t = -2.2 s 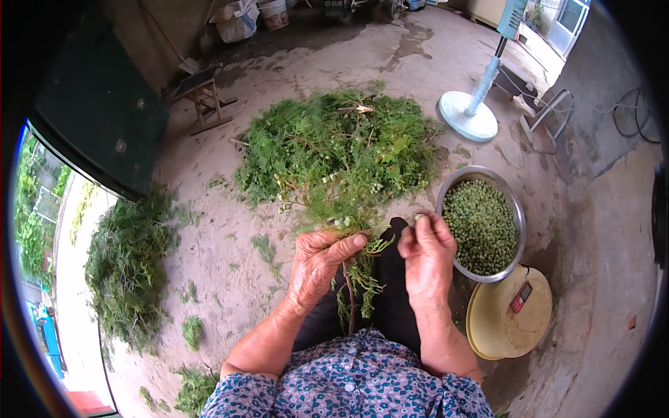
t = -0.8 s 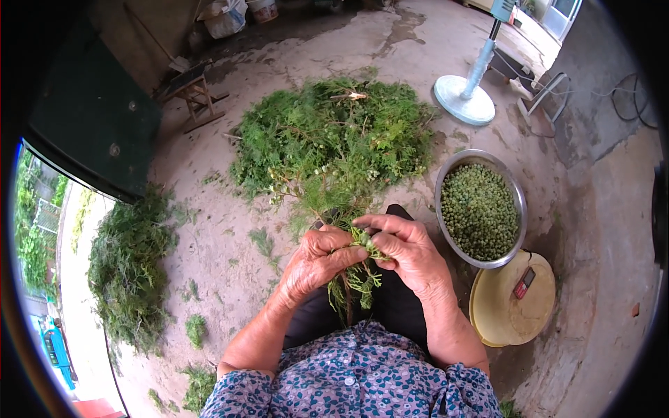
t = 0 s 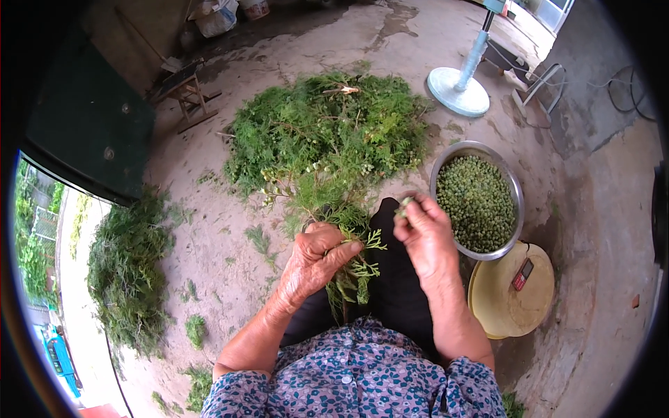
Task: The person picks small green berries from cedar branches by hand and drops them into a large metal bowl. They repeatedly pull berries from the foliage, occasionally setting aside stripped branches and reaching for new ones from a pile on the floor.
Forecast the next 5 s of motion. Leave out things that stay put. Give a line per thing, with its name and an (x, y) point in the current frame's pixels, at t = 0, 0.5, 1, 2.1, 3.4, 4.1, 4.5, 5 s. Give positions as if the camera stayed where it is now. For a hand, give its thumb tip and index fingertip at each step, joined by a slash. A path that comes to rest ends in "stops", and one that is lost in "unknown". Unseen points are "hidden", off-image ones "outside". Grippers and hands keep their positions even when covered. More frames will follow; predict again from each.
cedar branch with green berries: (337, 225) (328, 230) (334, 219) (348, 196) (352, 194) (360, 198) (369, 197) (372, 196)
left hand: (358, 250)/(352, 251) (272, 242)/(274, 223) (299, 231)/(300, 225) (324, 177)/(325, 175) (347, 186)/(351, 193) (357, 180)/(361, 178) (363, 179)/(364, 175) (367, 176)/(362, 178)
right hand: (410, 205)/(406, 199) (513, 188)/(513, 187) (539, 189)/(542, 191) (409, 166)/(401, 158) (355, 183)/(354, 177) (357, 181)/(359, 159) (379, 165)/(377, 161) (365, 169)/(369, 155)

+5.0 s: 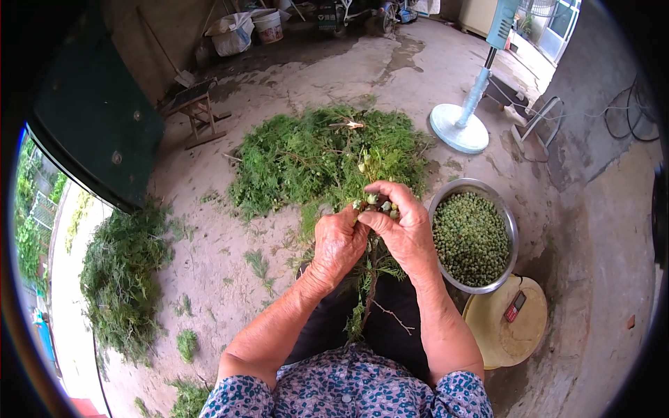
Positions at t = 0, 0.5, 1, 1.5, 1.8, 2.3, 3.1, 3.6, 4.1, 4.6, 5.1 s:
left hand: (368, 213)/(363, 214) (370, 210)/(359, 222) (365, 217)/(358, 212) (363, 217)/(358, 214) (354, 212)/(353, 207) (342, 204)/(346, 196) (352, 205)/(356, 205) (354, 206)/(358, 205) (366, 214)/(365, 212) (350, 198)/(360, 194) (364, 202)/(374, 207)
right hand: (367, 208)/(371, 194) (395, 206)/(392, 199) (390, 196)/(387, 192) (370, 206)/(372, 197) (400, 197)/(390, 204) (507, 203)/(514, 200) (362, 208)/(360, 196) (376, 214)/(370, 202) (394, 203)/(391, 203) (504, 211)/(511, 202) (394, 189)/(383, 180)

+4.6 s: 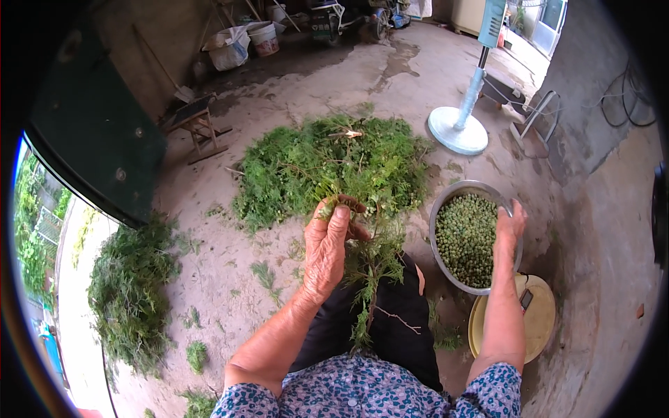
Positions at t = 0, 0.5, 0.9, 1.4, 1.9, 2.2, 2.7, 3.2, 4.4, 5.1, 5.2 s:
cedar branch with green berries: (372, 242) (374, 246) (365, 250) (363, 256) (356, 252) (361, 253) (352, 243) (349, 245) (353, 244) (349, 249) (346, 250)
left hand: (344, 207)/(355, 203) (358, 211)/(369, 215) (367, 221)/(370, 227) (378, 234)/(371, 233) (305, 206)/(322, 216) (300, 207)/(319, 217) (286, 203)/(289, 206) (353, 222)/(349, 220) (365, 244)/(362, 238) (361, 249)/(356, 247) (360, 247)/(355, 244)
right hand: (502, 209)/(509, 200) (386, 197)/(375, 188) (397, 208)/(396, 192) (383, 221)/(382, 214) (498, 212)/(500, 206) (426, 218)/(420, 217) (350, 238)/(349, 250) (346, 239)/(341, 247) (397, 212)/(388, 212) (375, 230)/(375, 217) (391, 217)/(393, 215)

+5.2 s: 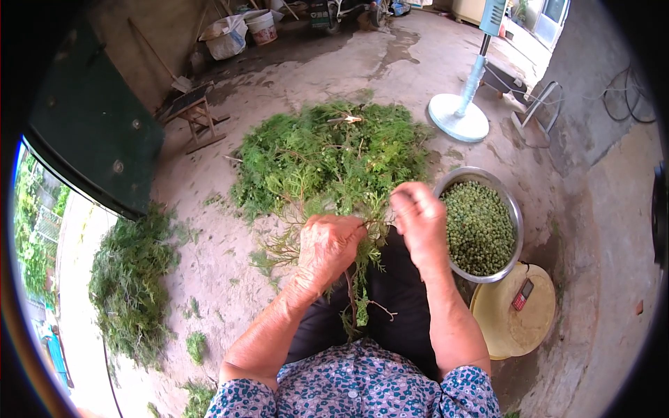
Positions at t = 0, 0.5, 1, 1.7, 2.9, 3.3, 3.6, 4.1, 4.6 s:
cedar branch with green berries: (347, 234) (343, 238) (339, 243) (333, 248) (338, 240) stops
left hand: (361, 231)/(356, 228) (349, 222)/(346, 220) (332, 221)/(330, 218) (334, 231)/(331, 231) (352, 227)/(349, 223) (361, 240)/(358, 232) (358, 243)/(353, 235) (359, 245)/(357, 236) (359, 244)/(359, 245)
right hand: (392, 200)/(395, 198) (393, 210)/(390, 209) (497, 192)/(504, 184) (408, 210)/(406, 203) (376, 228)/(377, 223) (374, 226)/(375, 211) (412, 208)/(413, 199) (392, 226)/(390, 223) (376, 242)/(375, 226)

